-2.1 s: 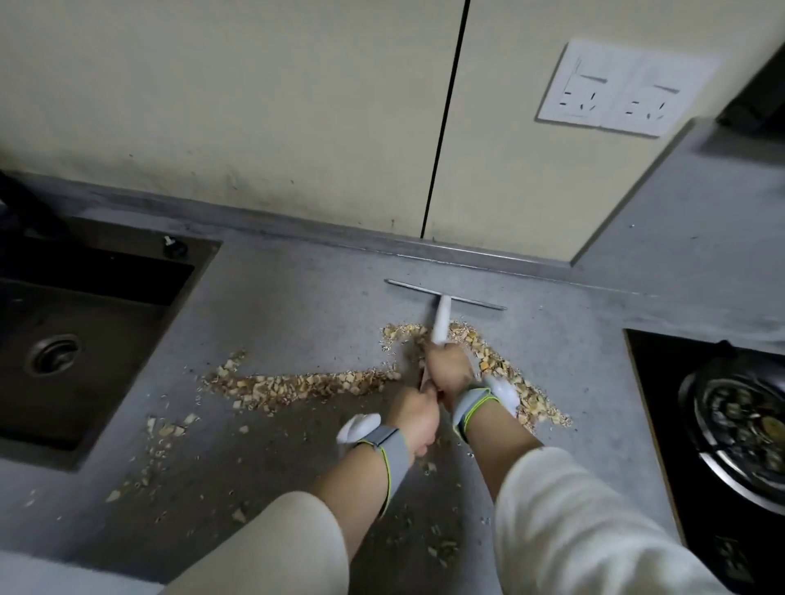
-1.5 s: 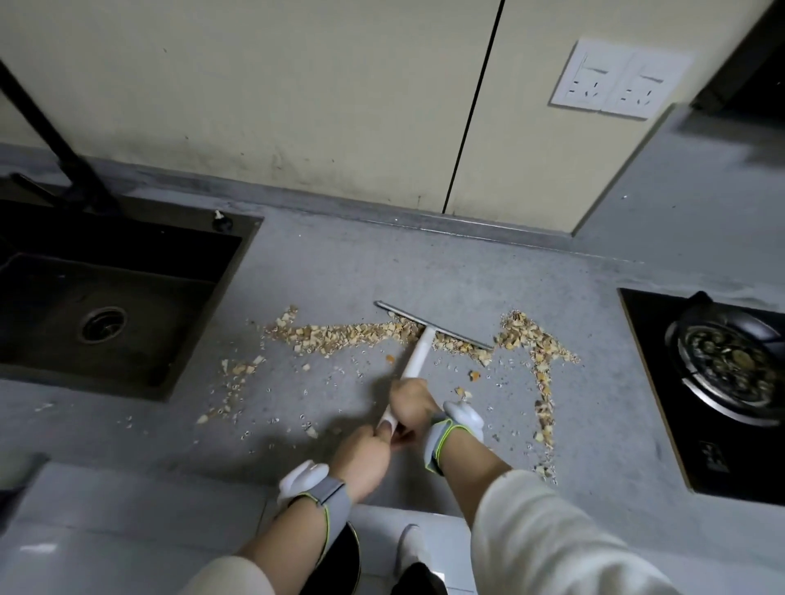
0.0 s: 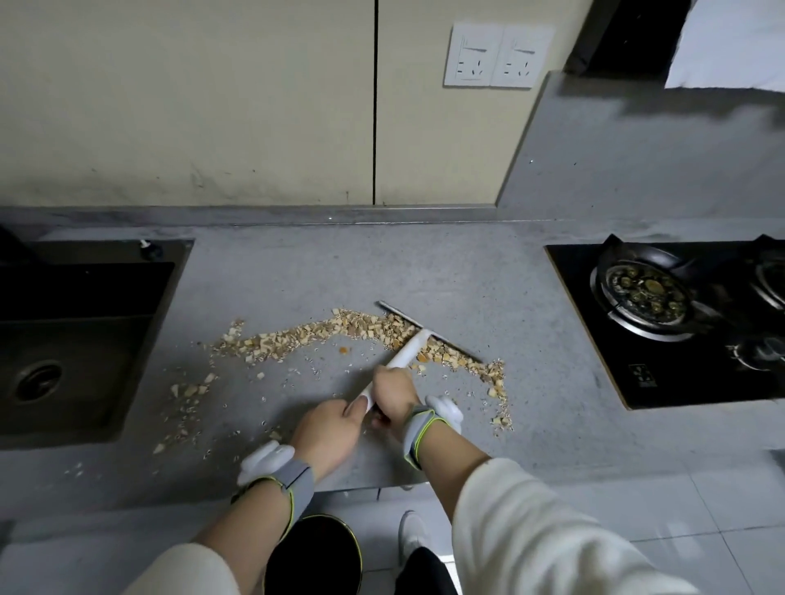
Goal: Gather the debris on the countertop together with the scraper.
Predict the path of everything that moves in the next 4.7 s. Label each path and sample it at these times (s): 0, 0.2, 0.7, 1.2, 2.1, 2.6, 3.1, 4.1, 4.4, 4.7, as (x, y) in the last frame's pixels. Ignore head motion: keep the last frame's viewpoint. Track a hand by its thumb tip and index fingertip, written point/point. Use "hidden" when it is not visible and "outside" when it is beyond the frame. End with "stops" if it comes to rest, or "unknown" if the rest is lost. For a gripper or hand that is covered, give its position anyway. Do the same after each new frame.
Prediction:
white-handled squeegee scraper: (411, 347) (469, 331) (482, 384) (371, 349) (472, 352) (412, 284) (365, 326) (296, 369) (301, 345) (308, 303)
pile of beige debris: (368, 329) (381, 329) (408, 331) (355, 323) (388, 317) (388, 317) (343, 312) (221, 353) (96, 386) (96, 386)
left hand: (361, 395)/(355, 426) (415, 363)/(394, 401) (405, 336)/(376, 354) (274, 318)/(256, 333) (392, 319)/(379, 337) (361, 307)/(354, 325) (296, 344)/(279, 380) (191, 386)/(185, 421) (204, 385)/(195, 415) (292, 370)/(293, 386)
right hand: (376, 371)/(372, 387) (427, 345)/(424, 364) (425, 355)/(414, 364) (307, 331)/(296, 341) (418, 333)/(405, 343) (379, 289)/(375, 309) (322, 343)/(316, 359) (242, 376)/(230, 399) (251, 361)/(242, 385) (293, 330)/(294, 348)

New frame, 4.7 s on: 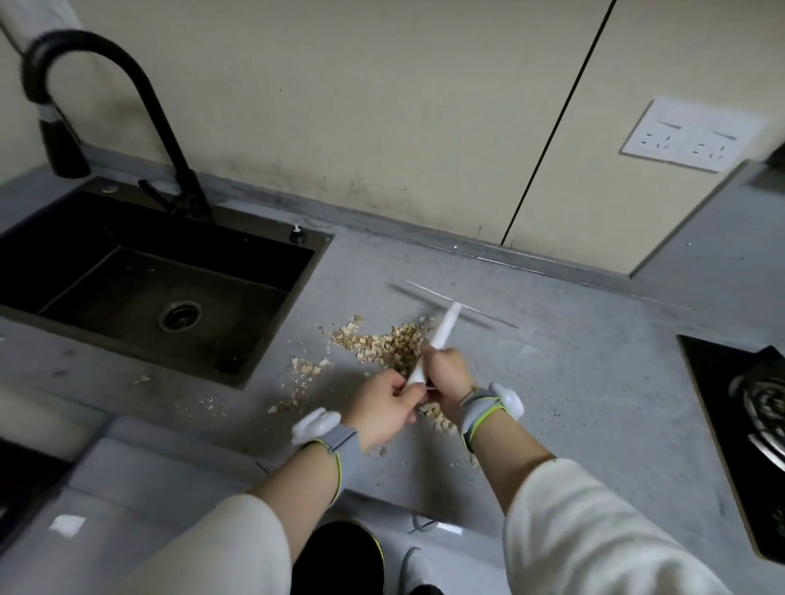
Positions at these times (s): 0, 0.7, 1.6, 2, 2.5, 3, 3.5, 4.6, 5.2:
white-handled squeegee scraper: (446, 325) (405, 315) (352, 332) (332, 336) (240, 391) (371, 361) (332, 392) (388, 343) (427, 393)
pile of beige debris: (392, 347) (392, 347) (392, 347) (392, 347) (392, 347) (397, 394) (421, 392) (395, 367) (416, 406)
left hand: (421, 383)/(417, 398) (371, 391)/(369, 391) (286, 424)/(280, 423) (267, 444)/(266, 440) (192, 489)/(200, 485) (248, 457)/(252, 450) (261, 456)/(260, 441) (308, 445)/(310, 436) (312, 457)/(316, 430)
right hand: (420, 344)/(417, 361) (380, 332)/(374, 354) (395, 339)/(393, 342) (382, 340)/(380, 349) (285, 397)/(298, 405) (418, 349)/(417, 351) (386, 371)/(376, 373) (417, 365)/(424, 372) (475, 418)/(475, 423)

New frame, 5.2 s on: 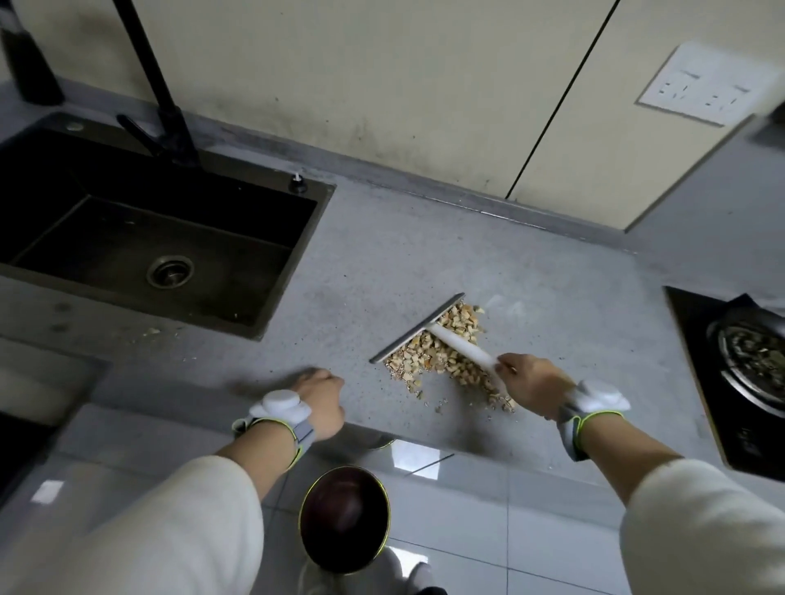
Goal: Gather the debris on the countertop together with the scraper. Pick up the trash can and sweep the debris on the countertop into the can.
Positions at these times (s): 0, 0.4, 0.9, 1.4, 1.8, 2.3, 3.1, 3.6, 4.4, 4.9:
white-handled squeegee scraper: (450, 339) (501, 296) (490, 349) (448, 326) (307, 494) (345, 492) (298, 524) (317, 553) (590, 391) (575, 446)
gold-rimmed round trash can: (345, 520) (345, 520) (345, 520) (345, 520) (345, 520) (345, 520) (309, 555) outside (479, 543) (471, 544)
left hand: (341, 402)/(339, 378) (379, 406)/(382, 385) (399, 401)/(399, 385) (382, 416)/(383, 405) (320, 546)/(327, 524) (319, 579)/(323, 564) outside outside outside/(439, 592) (444, 594)/(433, 585)
right hand: (500, 360)/(496, 365) (518, 334)/(512, 342) (482, 375)/(478, 395) (485, 365)/(477, 370) (379, 516)/(369, 532) (372, 521)/(370, 524) (335, 532)/(328, 544) (375, 573)/(376, 594) (601, 417)/(584, 427) (594, 482)/(581, 490)

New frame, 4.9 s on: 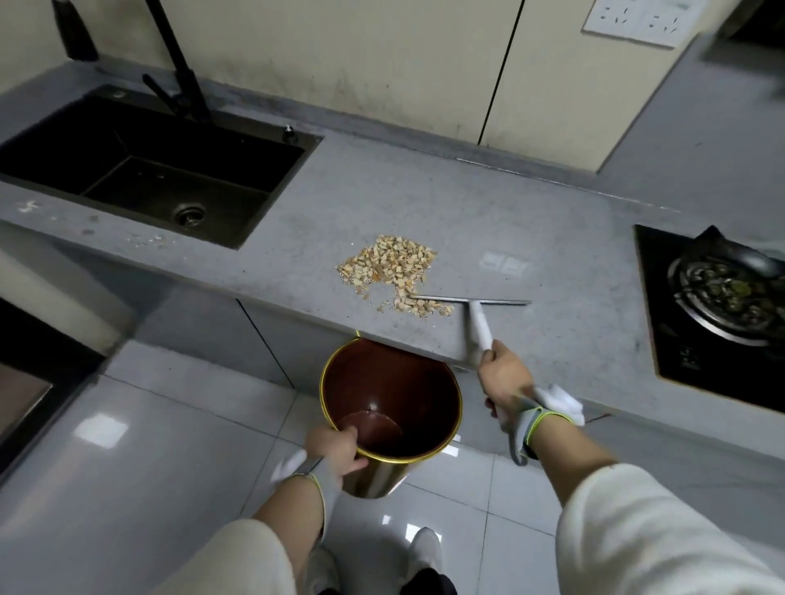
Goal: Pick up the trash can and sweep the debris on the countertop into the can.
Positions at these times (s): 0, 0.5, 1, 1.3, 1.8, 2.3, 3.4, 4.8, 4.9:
white-handled squeegee scraper: (480, 321) (450, 372) (486, 304) (506, 358) (477, 343) (451, 243) (461, 303) (452, 369) (465, 365)
gold-rimmed round trash can: (389, 405) (388, 407) (388, 404) (424, 417) (393, 415) (347, 390) (361, 397) (387, 407) (387, 407)
pile of beige debris: (392, 266) (387, 264) (387, 264) (387, 264) (387, 264) (387, 264) (373, 292) (358, 289) (358, 289)
left hand: (356, 432)/(353, 433) (354, 433)/(351, 423) (355, 431)/(350, 425) (387, 440)/(384, 442) (355, 441)/(355, 429) (309, 418)/(308, 420) (325, 424)/(323, 423) (351, 426)/(352, 418) (350, 428)/(352, 419)
right hand: (491, 349)/(484, 360) (479, 401)/(462, 406) (500, 332)/(487, 338) (524, 397)/(508, 393) (490, 380)/(473, 379) (449, 264)/(447, 274) (470, 326)/(465, 343) (478, 405)/(465, 408) (483, 402)/(474, 409)

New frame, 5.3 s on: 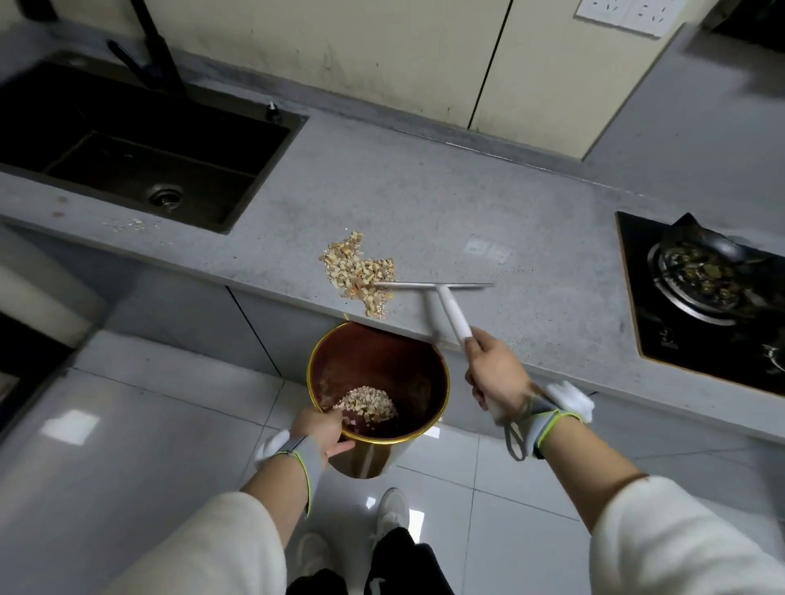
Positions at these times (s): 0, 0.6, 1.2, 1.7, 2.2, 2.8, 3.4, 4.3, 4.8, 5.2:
white-handled squeegee scraper: (453, 309) (372, 234) (392, 259) (425, 284) (429, 309) (427, 340) (425, 322) (379, 279) (361, 338) (386, 322)
gold-rimmed round trash can: (378, 389) (344, 374) (344, 374) (341, 376) (353, 380) (356, 381) (356, 381) (309, 368) (314, 370) (323, 373)
pile of beige debris: (357, 272) (357, 270) (363, 283) (364, 287) (363, 303) (357, 369) (344, 400) (295, 381) (303, 378) (309, 390)
left hand: (341, 412)/(342, 405) (303, 406)/(306, 411) (305, 404)/(304, 405) (303, 403)/(303, 402) (319, 408)/(317, 406) (319, 405)/(319, 397) (321, 406)/(319, 398) (273, 396)/(276, 396) (283, 399)/(284, 394) (287, 404)/(288, 399)
right hand: (471, 338)/(456, 340) (386, 247)/(386, 260) (425, 267)/(414, 278) (437, 314)/(432, 325) (441, 339)/(439, 353) (443, 372)/(442, 386) (446, 354)/(433, 359) (392, 303)/(392, 314) (380, 371)/(376, 378) (401, 348)/(397, 358)

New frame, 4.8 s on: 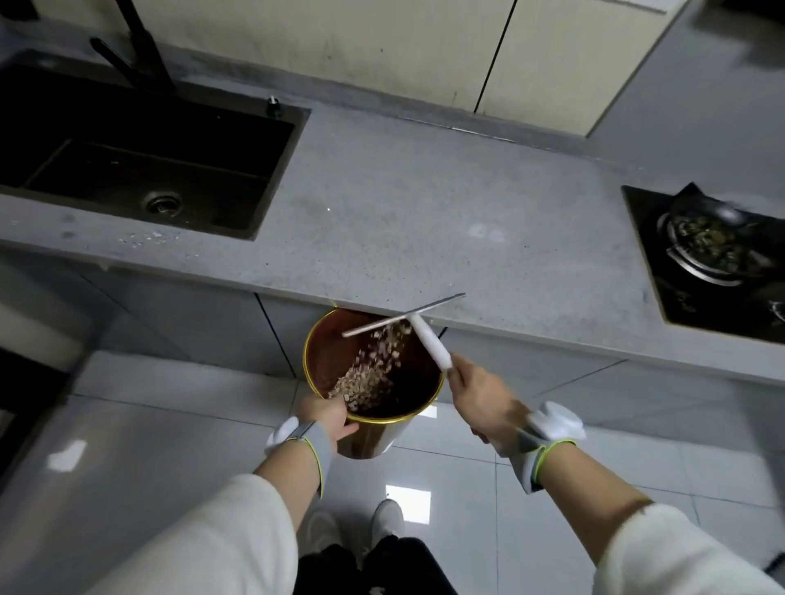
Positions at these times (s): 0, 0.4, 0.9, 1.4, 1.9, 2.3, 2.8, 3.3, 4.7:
white-handled squeegee scraper: (428, 336) (449, 318) (352, 280) (180, 240) (169, 229) (154, 227) (135, 245) (122, 283) (13, 207)
gold-rimmed round trash can: (373, 372) (381, 373) (297, 379) (120, 349) (80, 327) (81, 323) (82, 324) (108, 328) outside
pile of beige debris: (363, 380) (370, 391) (291, 402) (101, 369) (51, 335) (56, 329) (58, 333) (92, 341) outside
left hand: (347, 403)/(347, 399) (353, 408)/(350, 403) (270, 409)/(265, 403) (77, 386)/(82, 383) (25, 349)/(37, 346) (32, 345)/(39, 341) (34, 347)/(38, 342) (69, 355)/(67, 350) outside
right hand: (454, 367)/(447, 374) (469, 342)/(462, 352) (379, 306)/(368, 313) (190, 271)/(193, 281) (164, 250)/(166, 266) (148, 255)/(159, 268) (139, 271)/(146, 286) (123, 316)/(137, 321) (6, 234)/(18, 249)

